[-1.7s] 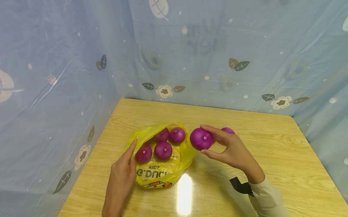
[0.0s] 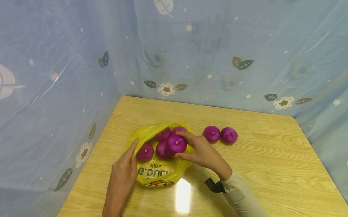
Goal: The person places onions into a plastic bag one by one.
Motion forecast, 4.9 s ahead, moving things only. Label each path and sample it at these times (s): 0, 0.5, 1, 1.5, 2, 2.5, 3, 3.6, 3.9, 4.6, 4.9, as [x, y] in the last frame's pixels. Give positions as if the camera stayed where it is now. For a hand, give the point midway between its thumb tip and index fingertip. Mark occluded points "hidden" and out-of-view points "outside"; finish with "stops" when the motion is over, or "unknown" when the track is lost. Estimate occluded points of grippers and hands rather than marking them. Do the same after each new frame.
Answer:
right hand: [177, 145] [181, 145] [183, 147] [183, 148] [183, 148] [205, 137] [235, 133] [247, 136] [243, 135] [235, 135] [232, 135]

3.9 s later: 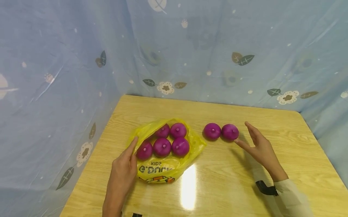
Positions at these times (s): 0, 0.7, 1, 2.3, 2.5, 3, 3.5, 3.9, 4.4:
purple onion: [230, 133] [230, 133] [230, 132] [233, 125] [231, 126] [225, 127] [210, 133] [195, 137] [176, 147]
right hand: [243, 132] [235, 132] [232, 131] [234, 125] [231, 126] [225, 127] [211, 133] [195, 139] [174, 149]

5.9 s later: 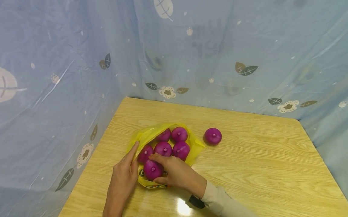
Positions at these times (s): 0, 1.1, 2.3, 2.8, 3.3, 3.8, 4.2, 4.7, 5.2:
right hand: [151, 171] [153, 164] [219, 129] [220, 133] [218, 134] [214, 135] [213, 137] [213, 133] [211, 133]

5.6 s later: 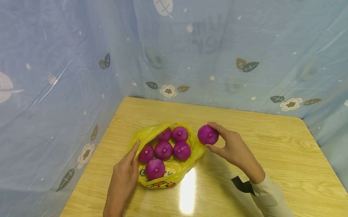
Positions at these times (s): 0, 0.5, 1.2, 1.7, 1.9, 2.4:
purple onion: [208, 135] [202, 142] [186, 156] [175, 162] [175, 163] [173, 165]
right hand: [209, 136] [201, 144] [184, 158] [174, 165] [174, 165] [173, 167]

